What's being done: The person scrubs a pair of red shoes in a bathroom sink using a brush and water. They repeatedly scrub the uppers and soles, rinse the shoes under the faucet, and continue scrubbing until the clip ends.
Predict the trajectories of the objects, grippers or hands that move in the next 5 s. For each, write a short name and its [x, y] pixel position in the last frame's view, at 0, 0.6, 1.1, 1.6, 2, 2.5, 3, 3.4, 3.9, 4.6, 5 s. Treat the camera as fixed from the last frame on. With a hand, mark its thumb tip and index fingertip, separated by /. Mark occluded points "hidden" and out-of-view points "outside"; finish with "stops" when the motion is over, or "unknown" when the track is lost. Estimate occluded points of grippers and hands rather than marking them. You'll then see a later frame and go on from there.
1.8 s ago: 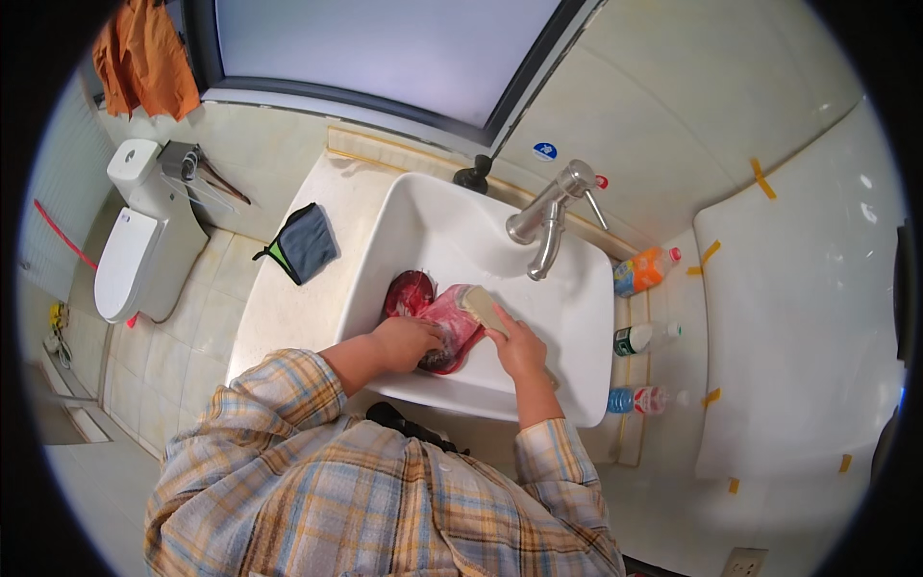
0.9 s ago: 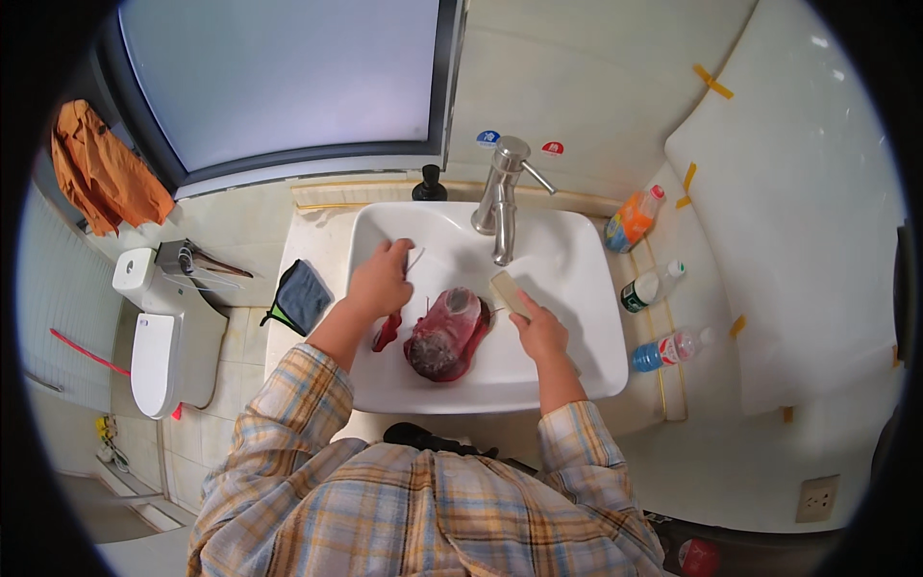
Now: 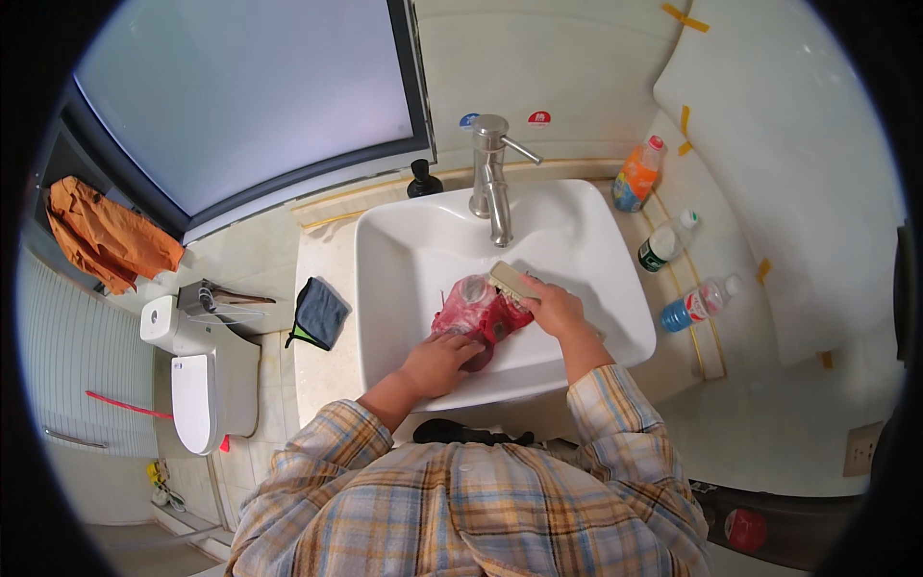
beige long-handled scrub brush: [516, 284] [521, 269] [482, 291] [500, 285] [498, 282] [478, 283] [489, 303] [501, 314] [501, 300] [484, 318] [529, 280]
red and gray sock-like shoe: [464, 314] [484, 298] [464, 326] [464, 319] [466, 318] [462, 322] [463, 321] [463, 320] [463, 318] [468, 308] [469, 313]
left hand: [464, 376]/[480, 349] [453, 313]/[468, 307] [444, 376]/[458, 364] [449, 377]/[458, 363] [448, 377]/[459, 364] [449, 376]/[458, 362] [448, 375]/[459, 362] [449, 374]/[458, 360] [448, 374]/[458, 359] [451, 304]/[454, 297] [471, 306]/[466, 276]
right hand: [520, 304]/[520, 280] [528, 290]/[532, 264] [497, 311]/[491, 286] [507, 305]/[505, 278] [504, 305]/[500, 280] [486, 300]/[480, 282] [505, 322]/[497, 302] [521, 327]/[510, 307] [519, 314]/[514, 294] [504, 332]/[494, 313] [537, 300]/[537, 277]

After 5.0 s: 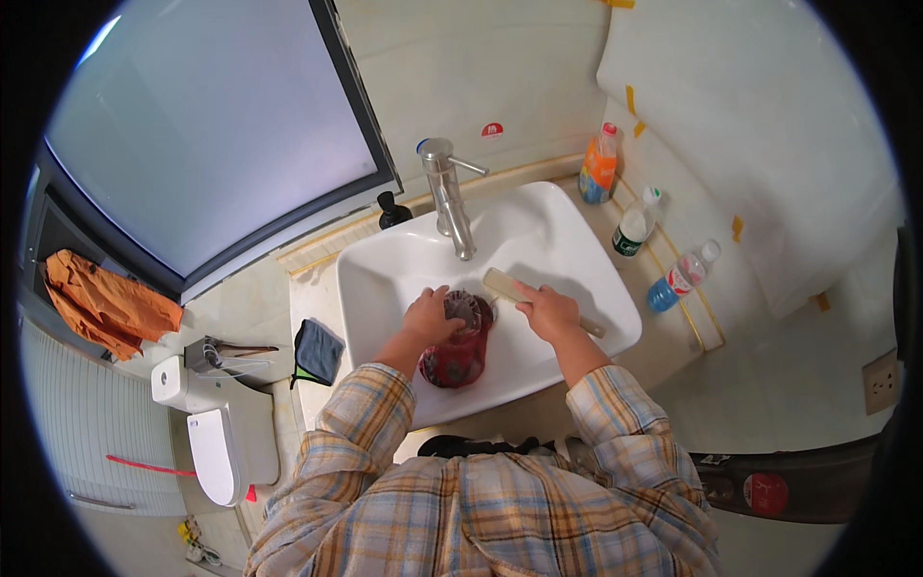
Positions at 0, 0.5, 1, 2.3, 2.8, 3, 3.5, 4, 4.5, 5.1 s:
beige long-handled scrub brush: [509, 288] [510, 273] [509, 293] [494, 292] [470, 312] [473, 311] [483, 297] [494, 289] [476, 315] [489, 303]
red and gray sock-like shoe: [457, 330] [453, 288] [451, 334] [453, 334] [456, 338] stops
left hand: [458, 323]/[449, 295] [437, 304]/[422, 280] [447, 395]/[460, 362] [451, 387]/[457, 363] [458, 393]/[465, 363] [458, 392]/[467, 363] [464, 386]/[476, 361] [465, 384]/[475, 361] [462, 383]/[473, 360] [456, 371]/[440, 347]
right hand: [520, 306]/[517, 284] [519, 293]/[518, 271] [513, 309]/[508, 287] [504, 312]/[497, 290] [487, 332]/[476, 313] [489, 329]/[480, 307] [496, 315]/[490, 291] [507, 308]/[501, 284] [496, 332]/[485, 313] [506, 318]/[498, 294]

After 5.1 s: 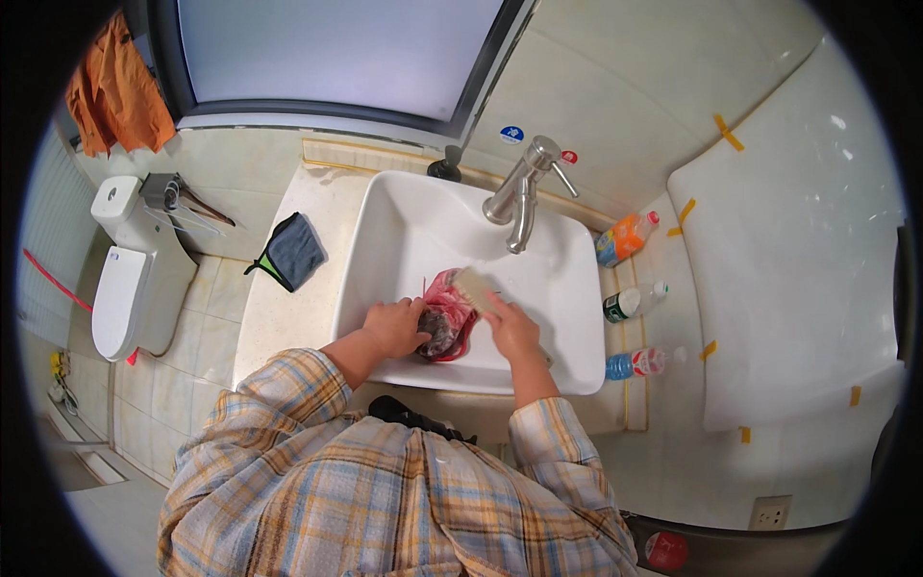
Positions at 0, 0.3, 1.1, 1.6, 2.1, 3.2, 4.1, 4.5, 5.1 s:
beige long-handled scrub brush: [480, 294] [454, 309] [488, 287] [477, 288] [456, 296] [483, 295] [470, 298] [468, 300] [467, 315]
left hand: [424, 340]/[418, 310] [428, 338]/[416, 304] [426, 353]/[438, 344] [426, 353]/[434, 346] [424, 358]/[437, 347] [423, 354]/[437, 346] [421, 353]/[435, 344] [419, 354]/[435, 343] [412, 353]/[435, 344]
right hand: [488, 316]/[492, 291] [473, 323]/[473, 297] [489, 312]/[493, 291] [483, 310]/[486, 286] [469, 321]/[468, 297] [487, 318]/[489, 294] [479, 323]/[480, 300] [476, 326]/[477, 303] [479, 336]/[475, 314]

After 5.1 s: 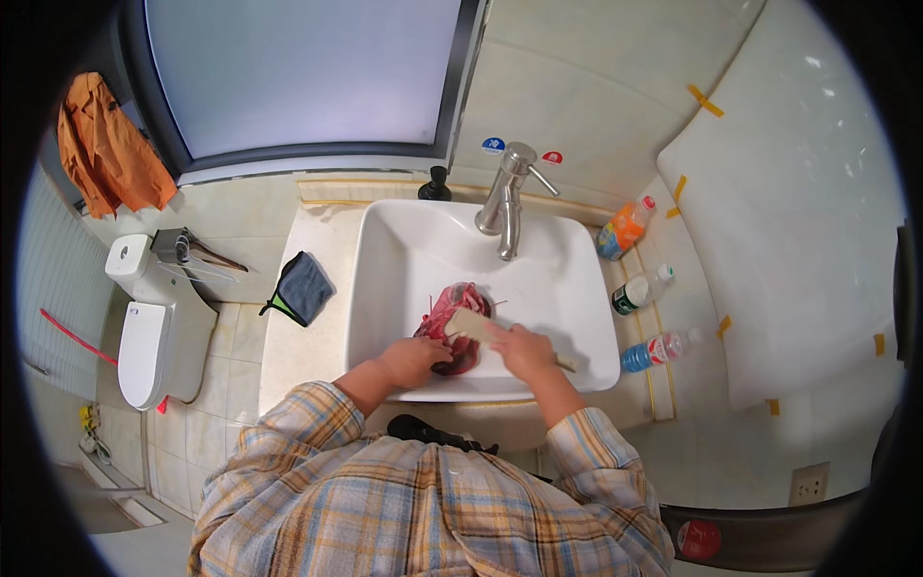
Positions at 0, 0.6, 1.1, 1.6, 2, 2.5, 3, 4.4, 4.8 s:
beige long-handled scrub brush: [476, 327] [464, 331] [451, 336] [460, 328] [462, 324] [471, 317] [467, 316] [440, 339] [468, 307]
left hand: [426, 371]/[448, 360] [425, 369]/[446, 359] [421, 368]/[444, 358] [417, 366]/[436, 356] [416, 366]/[435, 355] [419, 365]/[438, 357] [422, 367]/[440, 360] [433, 371]/[448, 370] [432, 351]/[441, 343]
right hand: [490, 347]/[484, 326] [471, 345]/[468, 324] [462, 350]/[455, 330] [468, 340]/[461, 322] [466, 343]/[458, 323] [475, 335]/[471, 314] [473, 337]/[468, 313] [459, 344]/[446, 322] [473, 329]/[469, 307]

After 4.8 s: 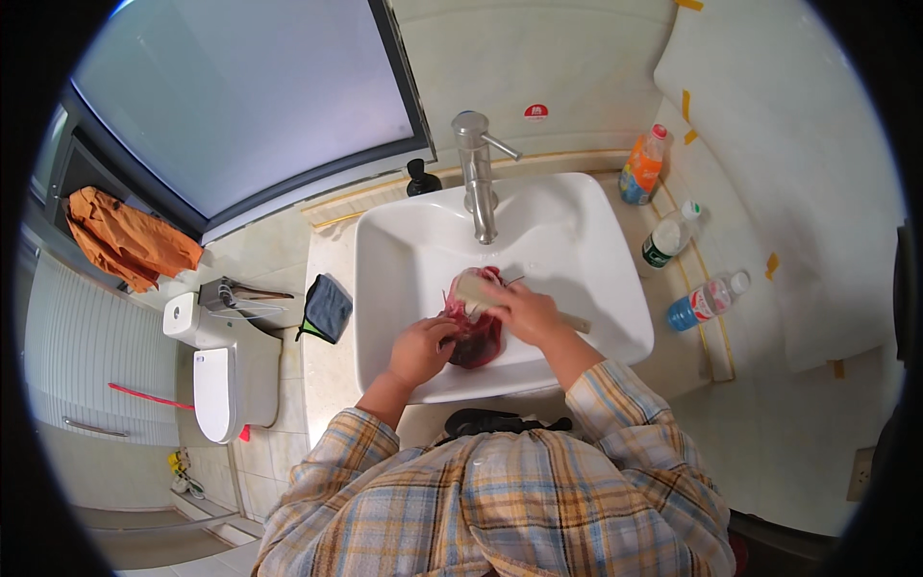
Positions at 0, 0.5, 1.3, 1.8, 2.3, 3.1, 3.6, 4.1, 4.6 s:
beige long-handled scrub brush: [483, 293] [473, 290] [514, 269] [518, 264] [488, 288] [515, 272] [502, 283] [494, 289] [477, 311]
red and gray sock-like shoe: [466, 304] [461, 300] [466, 283] [476, 278] [468, 310] stops
left hand: [451, 346]/[459, 337] [443, 328]/[445, 322] [442, 334]/[441, 300] [451, 311]/[457, 296] [462, 345]/[473, 330] [462, 352]/[475, 330] [464, 350]/[475, 329] [458, 331]/[455, 308] [459, 336]/[443, 311]
right hand: [493, 315]/[485, 292] [488, 310]/[479, 283] [514, 288]/[511, 263] [523, 286]/[523, 262] [499, 306]/[491, 282] [519, 292]/[515, 269] [512, 302]/[506, 279] [508, 308]/[499, 284] [498, 320]/[486, 295]

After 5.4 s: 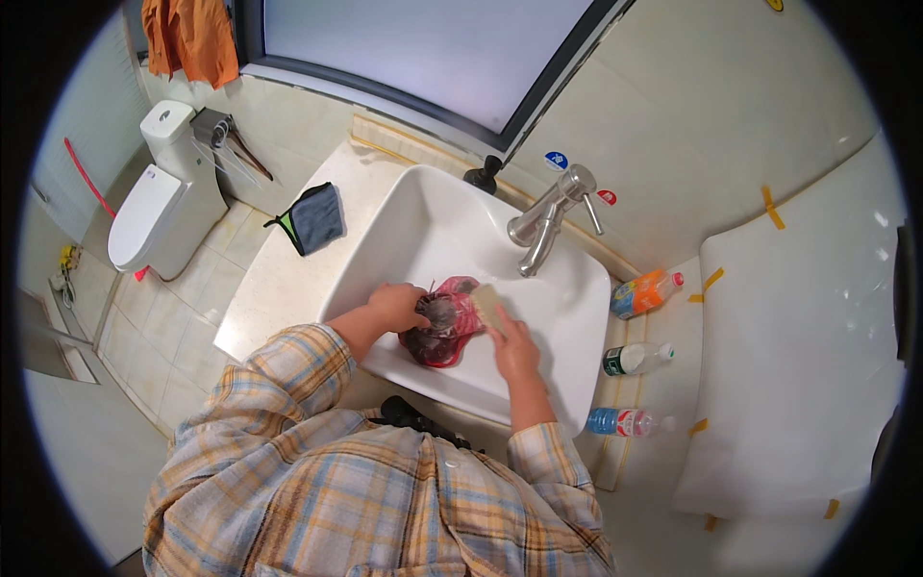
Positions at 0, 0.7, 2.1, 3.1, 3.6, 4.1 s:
beige long-handled scrub brush: [490, 310] [489, 317] [453, 324] [436, 331] [446, 348] [485, 342]
left hand: [426, 327]/[422, 301] [426, 327]/[426, 300] [423, 349]/[420, 351] [414, 315]/[415, 313] [408, 326]/[417, 314] [407, 338]/[417, 326]
right hand: [489, 333]/[497, 308] [494, 340]/[501, 315] [471, 341]/[470, 316] [452, 350]/[448, 325] [464, 365]/[458, 339] [490, 363]/[486, 340]

